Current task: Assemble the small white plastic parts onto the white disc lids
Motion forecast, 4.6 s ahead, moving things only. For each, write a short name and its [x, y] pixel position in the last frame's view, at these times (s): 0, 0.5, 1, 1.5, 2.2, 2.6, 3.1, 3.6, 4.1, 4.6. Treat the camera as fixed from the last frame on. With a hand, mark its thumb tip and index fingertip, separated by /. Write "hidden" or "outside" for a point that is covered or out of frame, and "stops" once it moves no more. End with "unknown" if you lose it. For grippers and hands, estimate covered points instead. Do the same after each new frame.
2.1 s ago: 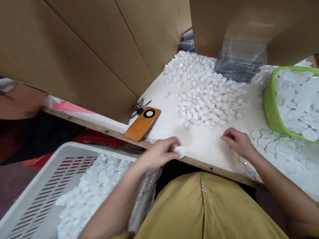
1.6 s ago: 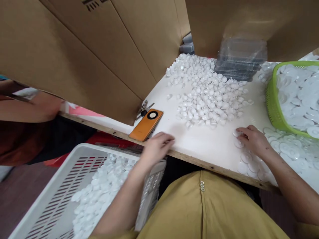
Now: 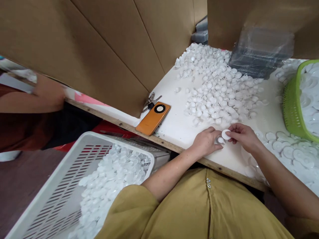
white disc lid: [226, 135] [222, 140] [221, 140] [222, 140] [220, 136] hidden hidden hidden hidden hidden
white disc lid: hidden hidden hidden hidden hidden hidden hidden [232, 139] [218, 143] [216, 143]
left hand: [222, 146]/[223, 136] [226, 143]/[221, 139] [223, 142]/[221, 140] [223, 142]/[221, 139] [223, 141]/[221, 138] [124, 168]/[123, 164] [202, 119]/[196, 120] [207, 142]/[208, 138] [217, 146]/[214, 142] [217, 146]/[213, 143]
right hand: [226, 133]/[230, 133] [220, 139]/[225, 138] [219, 139]/[225, 138] [220, 138]/[226, 138] [218, 137]/[222, 135] [254, 135]/[259, 132] [257, 132]/[255, 131] [232, 135]/[235, 137] [216, 141]/[221, 142] [213, 141]/[221, 142]

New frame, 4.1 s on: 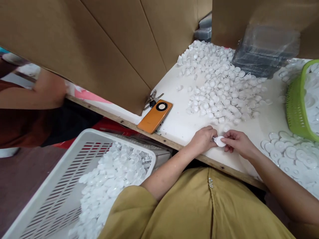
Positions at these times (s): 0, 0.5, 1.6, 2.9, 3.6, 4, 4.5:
white disc lid: hidden hidden hidden [234, 139] [217, 137] [217, 135] hidden
left hand: [219, 144]/[216, 141] [219, 145]/[215, 141] [128, 164]/[118, 168] [217, 139]/[221, 134] [218, 143]/[219, 137] [219, 140]/[218, 136] unknown
right hand: [219, 139]/[224, 141] [216, 140]/[223, 141] [257, 141]/[261, 140] [235, 139]/[235, 136] [216, 136]/[221, 134] [216, 137]/[220, 134] [241, 146]/[243, 139]

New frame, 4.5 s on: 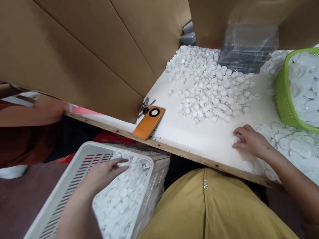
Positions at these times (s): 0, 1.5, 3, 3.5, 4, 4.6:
white disc lid: [236, 140] [215, 137] [210, 135] [202, 137] hidden hidden
white disc lid: hidden hidden hidden hidden [260, 128] [249, 131]
right hand: [236, 143]/[237, 136] [214, 135]/[219, 136] [209, 136]/[214, 132] [214, 138]/[215, 135] [257, 129]/[260, 128] [232, 135]/[232, 136]

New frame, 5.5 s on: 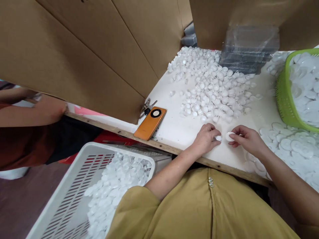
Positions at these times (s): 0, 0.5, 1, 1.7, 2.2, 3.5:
white disc lid: [230, 137] [219, 138] [217, 137] [166, 149] hidden hidden
white disc lid: hidden hidden hidden hidden [245, 136] [217, 135]
left hand: [219, 142]/[221, 136] [221, 145]/[218, 139] [219, 140]/[216, 137] [167, 151]/[163, 151] [184, 130]/[188, 123] [218, 141]/[216, 134]
right hand: [228, 134]/[232, 136] [216, 136]/[223, 137] [216, 137]/[221, 135] [247, 136]/[251, 134] [244, 135]/[246, 134] [215, 134]/[221, 133]

